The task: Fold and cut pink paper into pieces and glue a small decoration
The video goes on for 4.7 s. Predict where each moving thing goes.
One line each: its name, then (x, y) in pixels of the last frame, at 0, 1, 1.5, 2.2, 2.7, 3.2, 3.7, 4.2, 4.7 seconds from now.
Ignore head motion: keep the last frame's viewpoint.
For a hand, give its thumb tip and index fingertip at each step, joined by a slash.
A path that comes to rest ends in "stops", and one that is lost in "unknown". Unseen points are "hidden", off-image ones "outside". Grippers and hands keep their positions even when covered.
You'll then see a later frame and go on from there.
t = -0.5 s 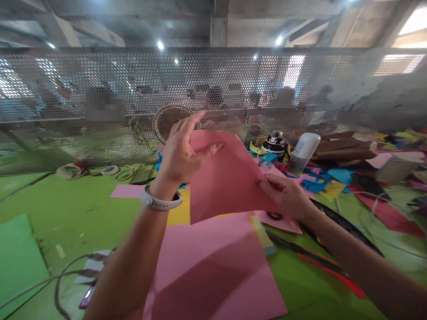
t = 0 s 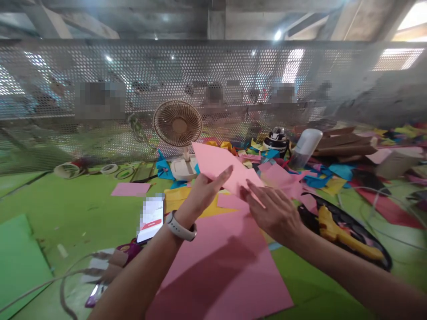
folded pink paper sheet: (227, 171) (242, 215) (236, 233) (232, 220) (232, 218) (232, 213) (234, 209) (234, 207) (234, 205)
left hand: (229, 170)/(232, 174) (216, 217)/(226, 214) (206, 250)/(224, 244) (202, 228)/(193, 243) (203, 225)/(194, 237) (215, 235)/(216, 217) (238, 265)/(233, 227) stops
right hand: (252, 204)/(240, 190) (267, 212)/(260, 208) (267, 235)/(254, 235) (255, 219)/(273, 226) (254, 217)/(259, 221) (253, 215)/(258, 218) (252, 221)/(251, 204) (237, 276)/(236, 234) (240, 266)/(241, 231)

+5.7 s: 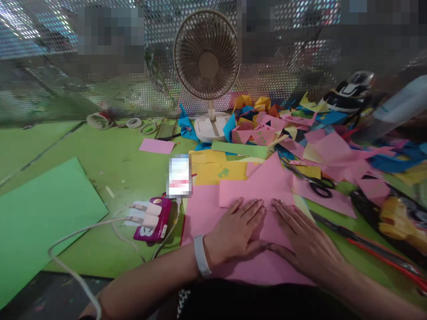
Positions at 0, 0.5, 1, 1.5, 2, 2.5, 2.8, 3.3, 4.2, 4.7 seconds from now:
orange and black utility knife: (370, 250) (370, 250) (370, 250) (370, 250) (370, 250) (370, 250) (355, 235) (349, 236) (324, 203) (324, 219)
left hand: (273, 247)/(269, 210) (256, 250)/(255, 205) (246, 253)/(241, 203) (246, 256)/(242, 204) (243, 252)/(242, 203) (225, 240)/(228, 201) (262, 240)/(260, 194) (264, 237)/(267, 198) unknown
right hand: (271, 245)/(272, 208) (277, 245)/(278, 207) (271, 208)/(279, 212) (250, 210)/(268, 217) (284, 211)/(307, 219) (300, 205)/(322, 218) (360, 242)/(360, 233) (366, 248)/(363, 243) (341, 213)/(325, 198) (339, 227)/(321, 214)

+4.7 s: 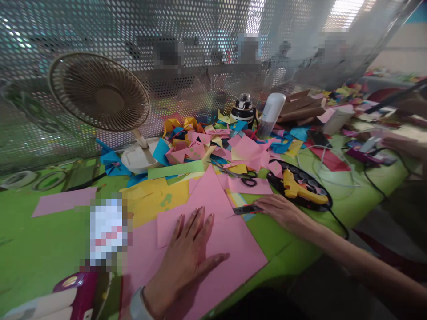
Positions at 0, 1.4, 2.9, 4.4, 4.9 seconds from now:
orange and black utility knife: (259, 209) (252, 221) (243, 223) (237, 223) (234, 227)
right hand: (267, 212)/(254, 207) (265, 227)/(250, 219) (258, 227)/(242, 222) (249, 227)/(235, 223) (247, 232)/(233, 226)

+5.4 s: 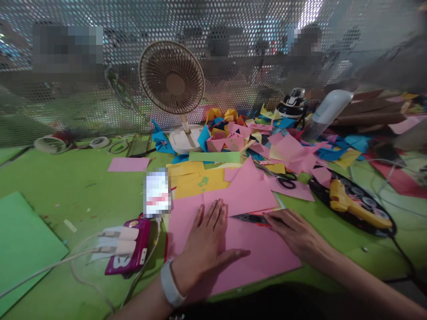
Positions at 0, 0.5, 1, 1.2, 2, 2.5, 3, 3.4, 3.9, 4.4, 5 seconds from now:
folded pink paper sheet: (244, 193) (244, 193) (244, 193) (245, 192) (243, 193) (242, 194) (243, 195) (244, 195) (245, 197) (250, 195) (252, 196)
orange and black utility knife: (266, 220) (264, 221) (260, 221) (259, 220) (255, 221) (252, 222) (252, 223) (249, 223) (254, 224) (266, 224) (263, 227)
right hand: (277, 227)/(262, 219) (278, 228)/(262, 219) (273, 228)/(259, 221) (271, 227)/(256, 220) (266, 228)/(252, 220) (263, 230)/(249, 222) (262, 232)/(250, 225) (260, 231)/(247, 225) (264, 232)/(251, 224) (275, 230)/(262, 222) (268, 231)/(262, 223)

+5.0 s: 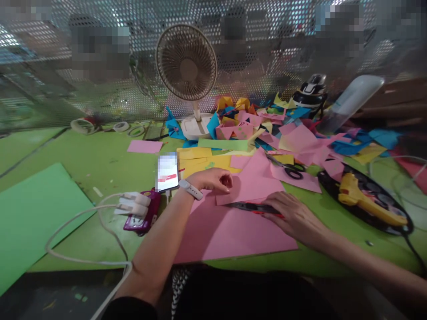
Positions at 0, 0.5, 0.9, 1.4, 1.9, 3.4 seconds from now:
orange and black utility knife: (262, 209) (260, 209) (258, 207) (255, 208) (257, 208) (303, 207)
right hand: (265, 213)/(261, 206) (263, 212)/(255, 204) (263, 211)/(255, 204) (263, 212)/(254, 206) (263, 212)/(254, 207) (308, 206)/(307, 198)

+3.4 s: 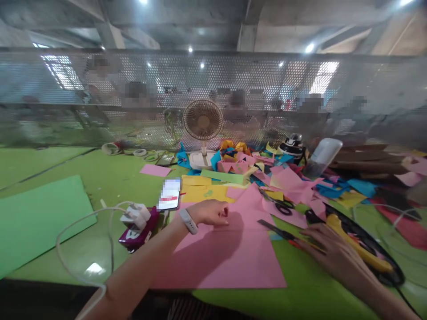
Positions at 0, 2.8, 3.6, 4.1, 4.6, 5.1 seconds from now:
folded pink paper sheet: (246, 209) (238, 209) (234, 221) (236, 213) stops
pink paper strip: (237, 220) (230, 218) (252, 190) (260, 186) stops
left hand: (227, 224)/(226, 218) (241, 254)/(246, 248) (243, 268)/(244, 232) (234, 255)/(226, 226) (219, 222)/(226, 216) (218, 213)/(224, 205)
right hand: (298, 241)/(298, 233) (251, 217)/(249, 209) (259, 183)/(263, 187) (242, 231)/(236, 212) (243, 223)/(235, 217) (252, 215)/(245, 206)

